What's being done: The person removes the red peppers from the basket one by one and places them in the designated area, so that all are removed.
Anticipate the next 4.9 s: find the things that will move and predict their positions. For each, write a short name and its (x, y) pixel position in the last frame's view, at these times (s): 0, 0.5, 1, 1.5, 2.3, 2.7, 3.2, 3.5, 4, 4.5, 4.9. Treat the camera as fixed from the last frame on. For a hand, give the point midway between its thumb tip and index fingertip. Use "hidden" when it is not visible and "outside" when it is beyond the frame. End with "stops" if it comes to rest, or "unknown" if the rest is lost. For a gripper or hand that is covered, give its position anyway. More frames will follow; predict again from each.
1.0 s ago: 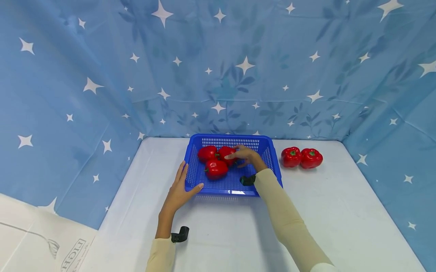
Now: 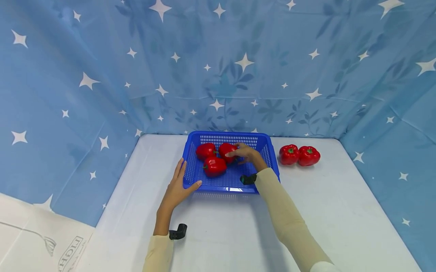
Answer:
red bell pepper: (228, 153) (230, 152) (231, 150) (232, 147) (234, 141) (234, 142) (238, 138) (242, 138) (246, 140) (251, 141) (257, 141)
right hand: (234, 150) (236, 150) (236, 148) (239, 143) (240, 136) (240, 137) (245, 133) (248, 132) (249, 135) (254, 135) (260, 135)

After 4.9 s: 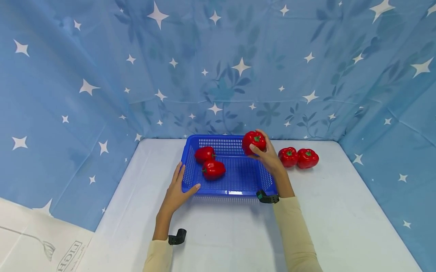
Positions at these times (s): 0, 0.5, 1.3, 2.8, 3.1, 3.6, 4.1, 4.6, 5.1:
red bell pepper: (254, 144) (264, 145) (301, 158) (294, 173) stops
right hand: (257, 138) (270, 142) (306, 156) (300, 170) (302, 171) unknown

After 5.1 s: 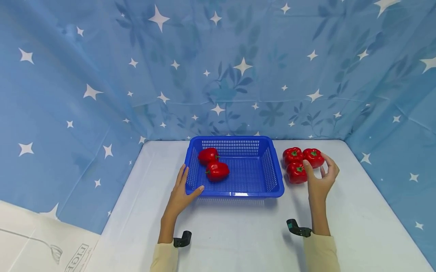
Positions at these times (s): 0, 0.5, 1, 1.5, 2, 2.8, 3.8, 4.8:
red bell pepper: (218, 172) (218, 172) (218, 172) (218, 172) (218, 172) (217, 171) (219, 171) (225, 163)
right hand: (318, 157) (289, 136) (251, 140) (234, 147) (224, 159) (220, 164) (218, 167) (224, 160)

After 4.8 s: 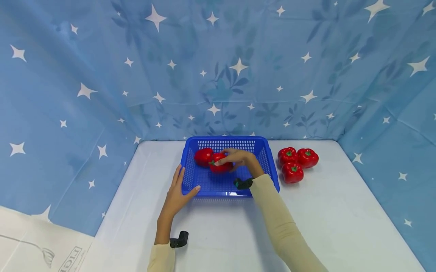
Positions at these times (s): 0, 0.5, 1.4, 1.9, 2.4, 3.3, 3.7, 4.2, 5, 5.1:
red bell pepper: (221, 163) (222, 161) (233, 148) (241, 143) (245, 144) (262, 139) (283, 137) (311, 145) (322, 169) (320, 172)
right hand: (221, 160) (224, 157) (235, 144) (247, 140) (251, 141) (269, 135) (292, 134) (320, 141) (332, 166) (330, 168)

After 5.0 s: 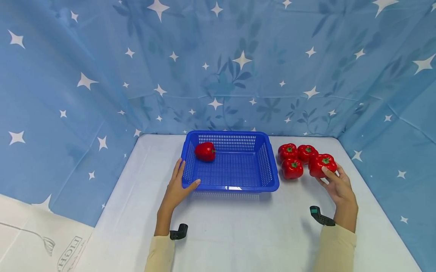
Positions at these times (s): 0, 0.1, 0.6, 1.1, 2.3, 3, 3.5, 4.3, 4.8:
red bell pepper: (322, 166) (321, 168) (317, 171) (315, 171) stops
right hand: (332, 163) (330, 165) (325, 168) (323, 168) (321, 167) (323, 166) (323, 166) (333, 148) (300, 135)

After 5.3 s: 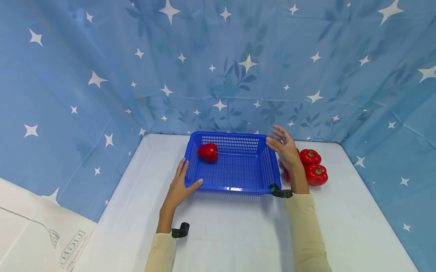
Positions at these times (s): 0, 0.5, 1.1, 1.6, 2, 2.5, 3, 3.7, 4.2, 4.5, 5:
red bell pepper: (208, 153) (208, 153) (208, 153) (208, 153) (208, 153) (208, 153) (208, 153) (211, 152) (212, 150) (214, 149) (218, 145)
right hand: (275, 132) (249, 132) (229, 142) (220, 147) (217, 147) (216, 149) (214, 150) (216, 149) (218, 146) (219, 145) (222, 140)

